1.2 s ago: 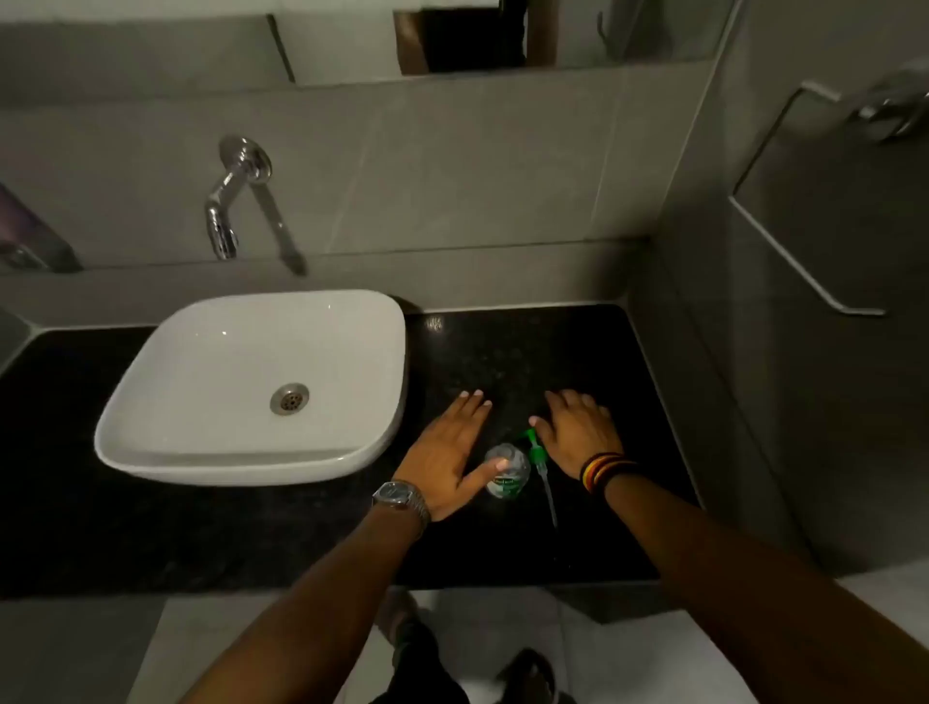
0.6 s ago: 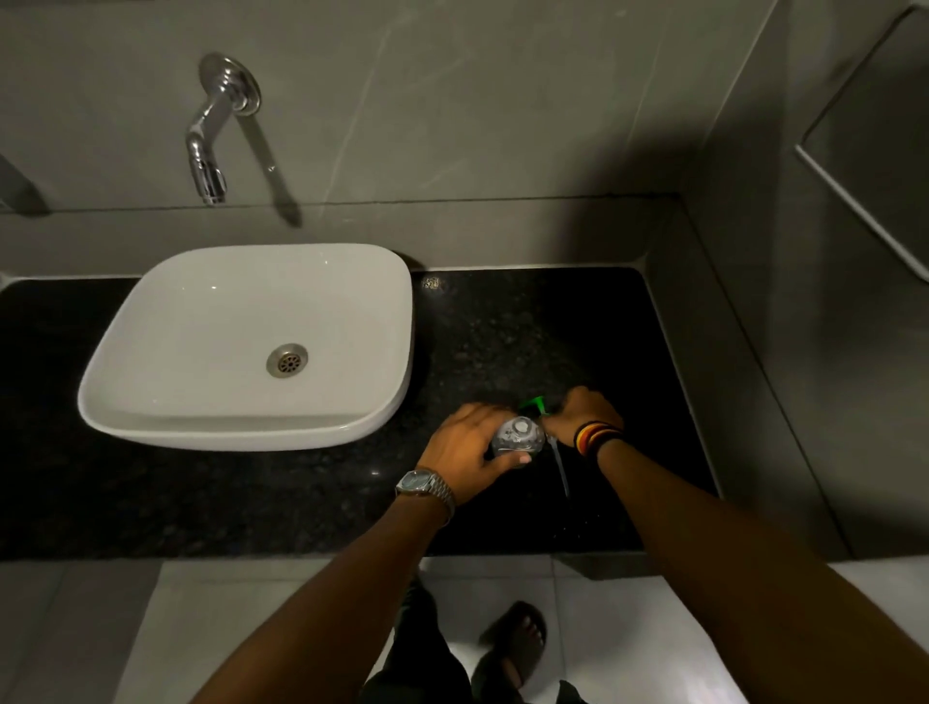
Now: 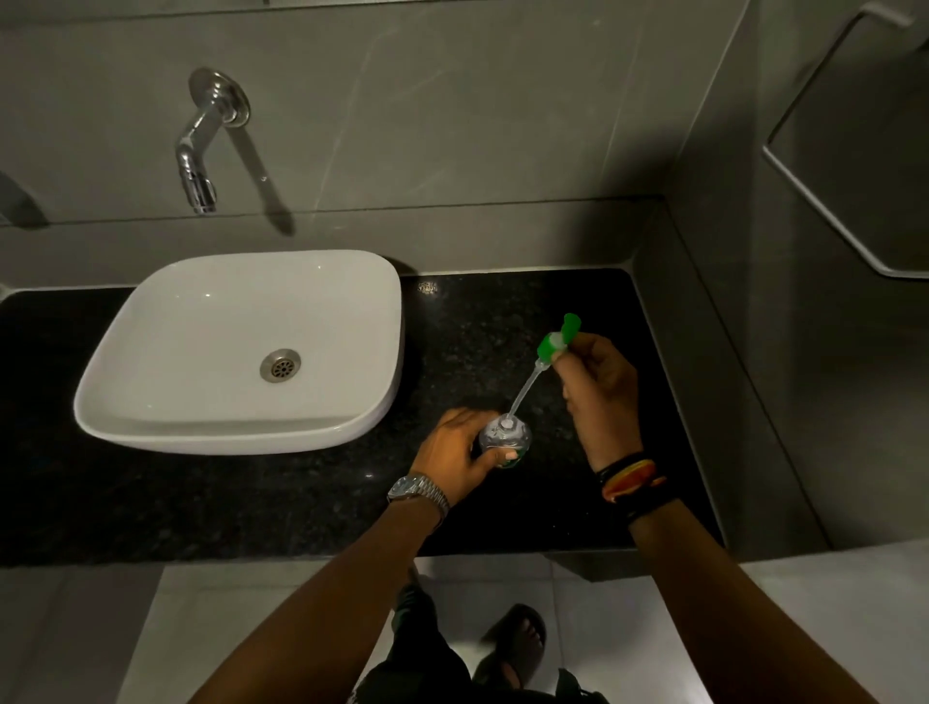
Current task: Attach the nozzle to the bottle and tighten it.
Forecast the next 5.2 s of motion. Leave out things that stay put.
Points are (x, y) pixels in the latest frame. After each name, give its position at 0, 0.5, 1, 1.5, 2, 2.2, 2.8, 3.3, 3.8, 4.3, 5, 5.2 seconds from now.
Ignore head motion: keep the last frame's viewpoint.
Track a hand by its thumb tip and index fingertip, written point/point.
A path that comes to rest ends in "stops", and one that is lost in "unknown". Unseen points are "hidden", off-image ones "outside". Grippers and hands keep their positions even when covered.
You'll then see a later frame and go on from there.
green pump nozzle with tube: (552, 347) (507, 408) (506, 418) (504, 420) (510, 419) (509, 418) (510, 420) (504, 420) (506, 416) (509, 412) stops
right hand: (553, 343)/(549, 345) (504, 425)/(522, 407) (508, 435)/(516, 405) (498, 440)/(512, 416) (498, 435)/(523, 422) (496, 435)/(519, 414) (493, 430)/(525, 417) (495, 438)/(510, 402) (495, 438)/(515, 421) (492, 433)/(519, 418) (502, 437)/(508, 412) (497, 435)/(520, 418)

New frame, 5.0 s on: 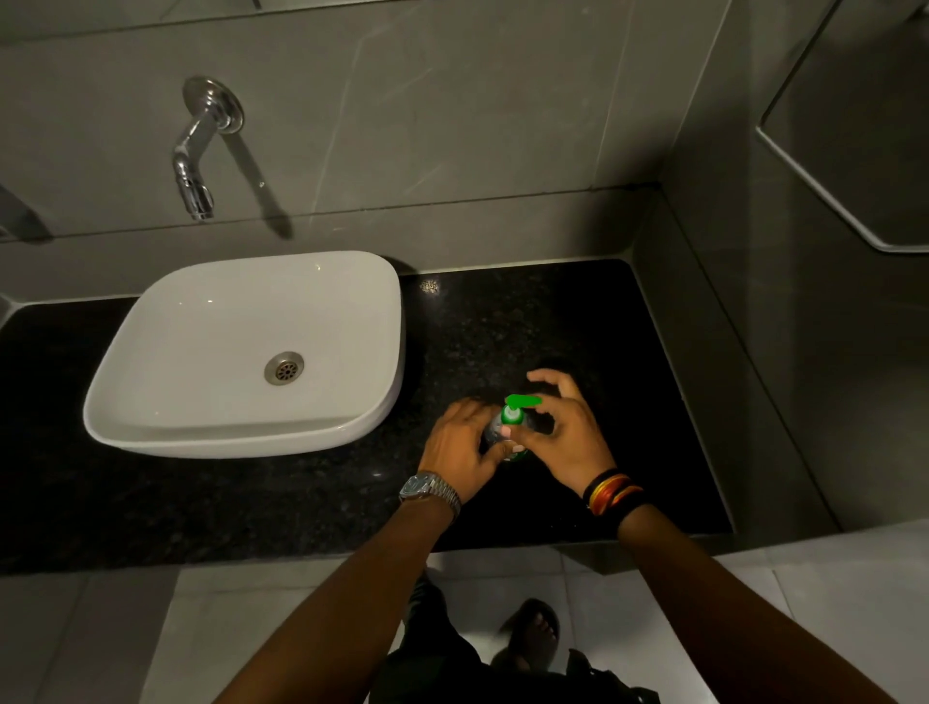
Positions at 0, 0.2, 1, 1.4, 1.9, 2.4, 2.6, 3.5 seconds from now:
right hand: (506, 431)/(511, 405) (500, 428)/(523, 411) (502, 431)/(524, 414) (503, 430)/(523, 412) (504, 428)/(519, 406) (499, 431)/(516, 398) (511, 417)/(504, 390) (534, 419)/(500, 418)

